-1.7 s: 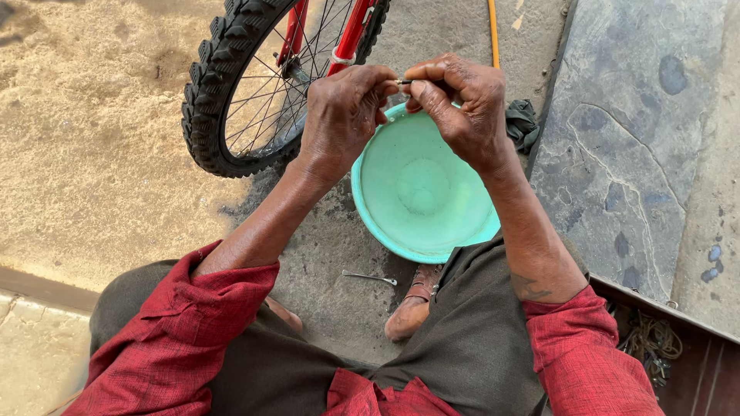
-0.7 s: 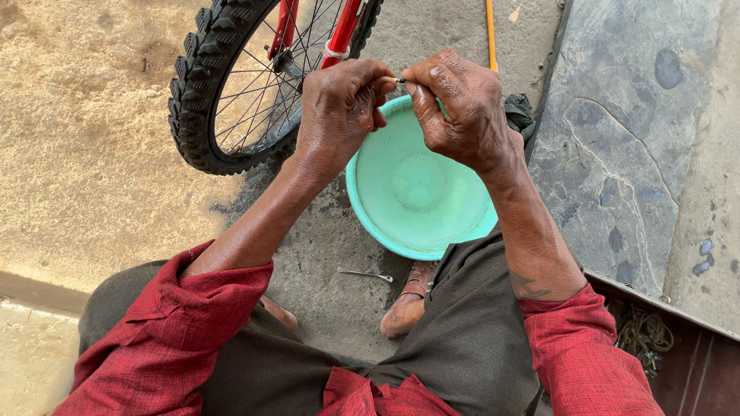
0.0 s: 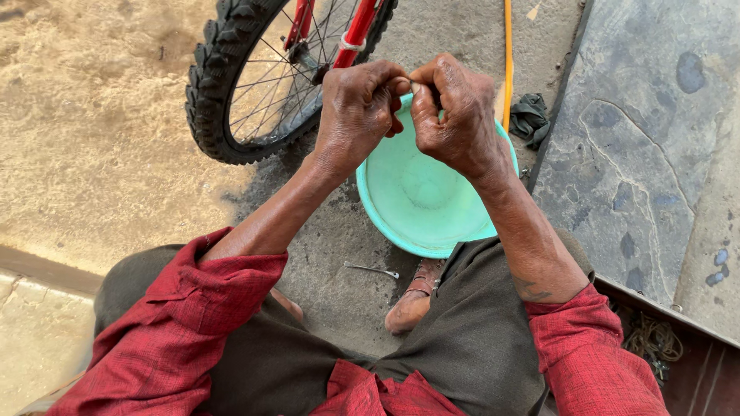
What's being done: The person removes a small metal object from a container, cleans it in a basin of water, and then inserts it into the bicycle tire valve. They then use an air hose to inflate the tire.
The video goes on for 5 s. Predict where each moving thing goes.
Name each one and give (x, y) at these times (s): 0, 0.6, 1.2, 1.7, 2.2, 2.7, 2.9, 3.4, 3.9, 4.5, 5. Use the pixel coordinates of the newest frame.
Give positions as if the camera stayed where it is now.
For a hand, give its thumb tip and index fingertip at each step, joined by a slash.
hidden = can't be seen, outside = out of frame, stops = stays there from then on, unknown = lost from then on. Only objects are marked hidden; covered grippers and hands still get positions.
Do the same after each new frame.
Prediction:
left hand: (403, 81)/(406, 86) (405, 86)/(407, 72) (394, 89)/(401, 99) (400, 82)/(401, 93) (402, 82)/(395, 77) (398, 74)/(394, 90) (395, 75)/(394, 103) (399, 78)/(398, 107) (402, 61)/(398, 76) (400, 76)/(397, 70) (399, 77)/(396, 101)
right hand: (415, 84)/(415, 81) (429, 81)/(422, 83) (421, 97)/(420, 93) (414, 89)/(414, 88) (426, 75)/(419, 80) (417, 80)/(417, 78) (419, 90)/(417, 85) (416, 92)/(417, 93) (422, 70)/(421, 77) (422, 72)/(419, 76) (419, 91)/(419, 86)

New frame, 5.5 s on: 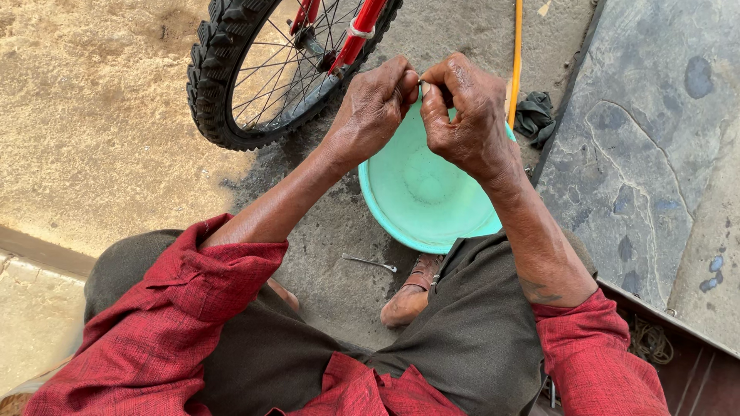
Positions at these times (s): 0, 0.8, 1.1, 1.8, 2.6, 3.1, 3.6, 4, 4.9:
small metal valve pin with black rubber sleeve: (420, 81) (418, 83) (418, 86) (419, 60) (415, 65) (415, 73) (415, 75) (414, 76) (419, 65)
left hand: (410, 74)/(402, 92) (407, 74)/(404, 104) (406, 77)/(404, 107) (400, 41)/(402, 55) (403, 59)/(399, 70) (403, 61)/(398, 78) (405, 66)/(399, 83) (406, 67)/(395, 87) (412, 71)/(409, 60)
right hand: (428, 85)/(429, 83) (429, 87)/(426, 83) (427, 91)/(425, 87) (438, 64)/(434, 66) (427, 69)/(426, 68) (425, 75)/(424, 71) (419, 84)/(420, 81) (419, 86)/(418, 82) (432, 66)/(429, 74)

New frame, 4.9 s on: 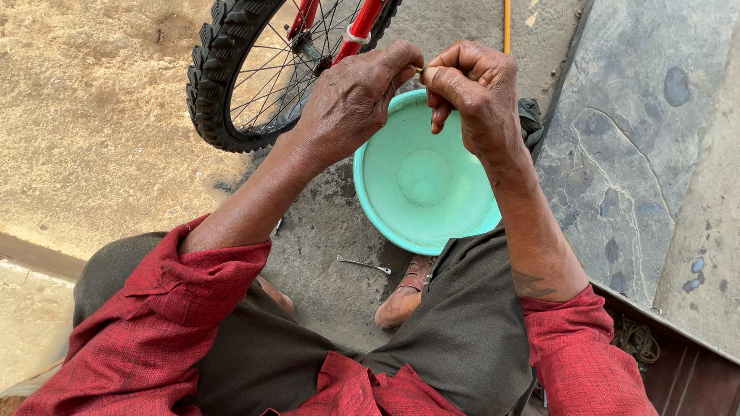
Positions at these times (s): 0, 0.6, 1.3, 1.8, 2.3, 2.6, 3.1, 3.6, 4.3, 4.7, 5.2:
small metal valve pin with black rubber sleeve: (419, 69) (414, 76) (411, 83) (408, 85) (407, 76) (412, 63) (413, 68) (415, 75) (409, 87) (417, 73) (413, 75)
left hand: (411, 74)/(409, 64) (403, 73)/(400, 78) (392, 84)/(395, 89) (398, 77)/(396, 93) (393, 75)/(392, 94) (399, 60)/(390, 64) (407, 66)/(398, 63) (408, 70)/(401, 91) (402, 72)/(397, 98) (411, 65)/(410, 77) (397, 71)/(395, 78)
right hand: (431, 70)/(428, 78) (426, 79)/(424, 78) (419, 86)/(420, 85) (417, 89)/(414, 89) (411, 79)/(411, 80) (426, 67)/(421, 69) (424, 72)/(420, 74) (426, 77)/(425, 73) (416, 91)/(416, 89) (433, 72)/(430, 73) (424, 75)/(424, 78)

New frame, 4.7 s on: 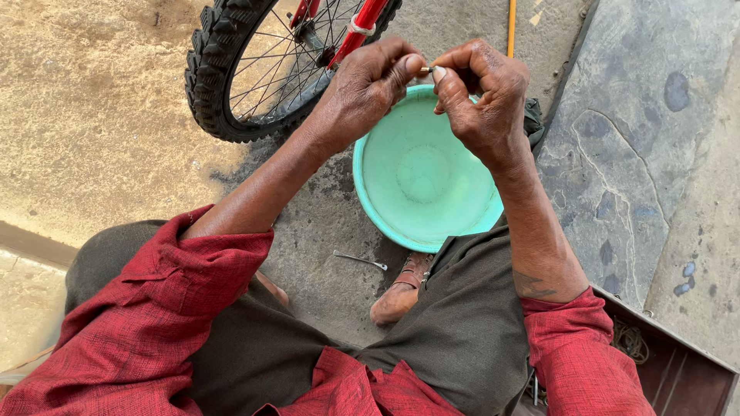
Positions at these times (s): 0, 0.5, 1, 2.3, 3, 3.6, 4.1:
small metal valve pin with black rubber sleeve: (425, 69) (422, 71) (417, 76) (412, 82) (424, 64) (417, 71) (412, 79)
left hand: (421, 61)/(418, 73) (406, 66)/(403, 74) (405, 65)/(401, 85) (408, 64)/(400, 101) (409, 65)/(403, 59) (409, 72)/(405, 69) (401, 73)/(398, 88)
right hand: (442, 68)/(439, 69) (433, 71)/(433, 74) (426, 82)/(426, 76) (421, 86)/(422, 86) (440, 68)/(437, 74) (428, 73)/(426, 73) (422, 82)/(421, 80)

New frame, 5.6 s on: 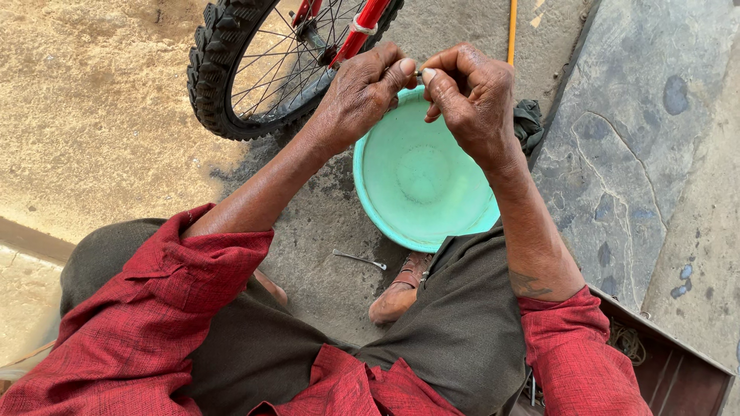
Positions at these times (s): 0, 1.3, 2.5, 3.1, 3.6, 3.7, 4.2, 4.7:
left hand: (412, 60)/(406, 80) (416, 71)/(407, 94) (414, 75)/(404, 102) (415, 74)/(408, 66) (414, 71)/(410, 82) (414, 71)/(407, 85) (409, 75)/(399, 92) (405, 77)/(402, 100)
right hand: (430, 72)/(426, 73) (426, 82)/(426, 77) (423, 89)/(423, 89) (435, 72)/(431, 77) (433, 79)/(431, 80) (430, 81)/(429, 81) (422, 86)/(421, 87) (417, 88)/(418, 89)

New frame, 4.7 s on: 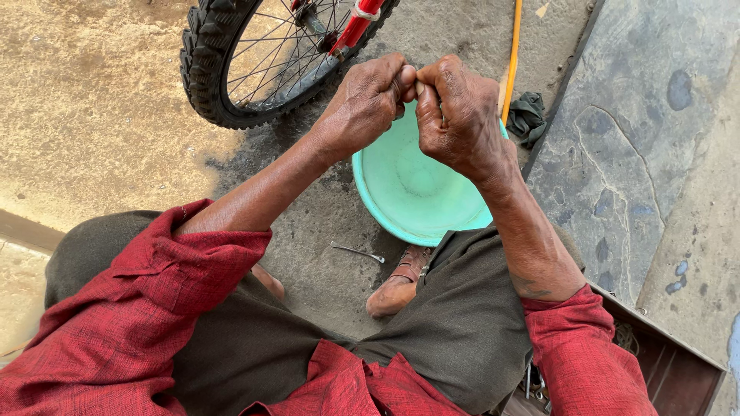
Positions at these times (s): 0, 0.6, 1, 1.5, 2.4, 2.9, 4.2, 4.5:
small metal valve pin with black rubber sleeve: (416, 79) (418, 63) (425, 63) (425, 67) (421, 69) (433, 60) (420, 82) (425, 67)
left hand: (407, 70)/(403, 93) (411, 53)/(409, 83) (416, 56)/(414, 74) (417, 64)/(412, 69) (415, 63)/(409, 86) (423, 62)/(416, 54) (412, 68)/(403, 94) (418, 56)/(412, 87)
right hand: (420, 82)/(420, 82) (428, 66)/(426, 63) (438, 66)/(433, 60) (436, 69)/(433, 68) (426, 70)/(424, 68) (446, 63)/(440, 59) (423, 85)/(427, 82) (430, 70)/(430, 70)

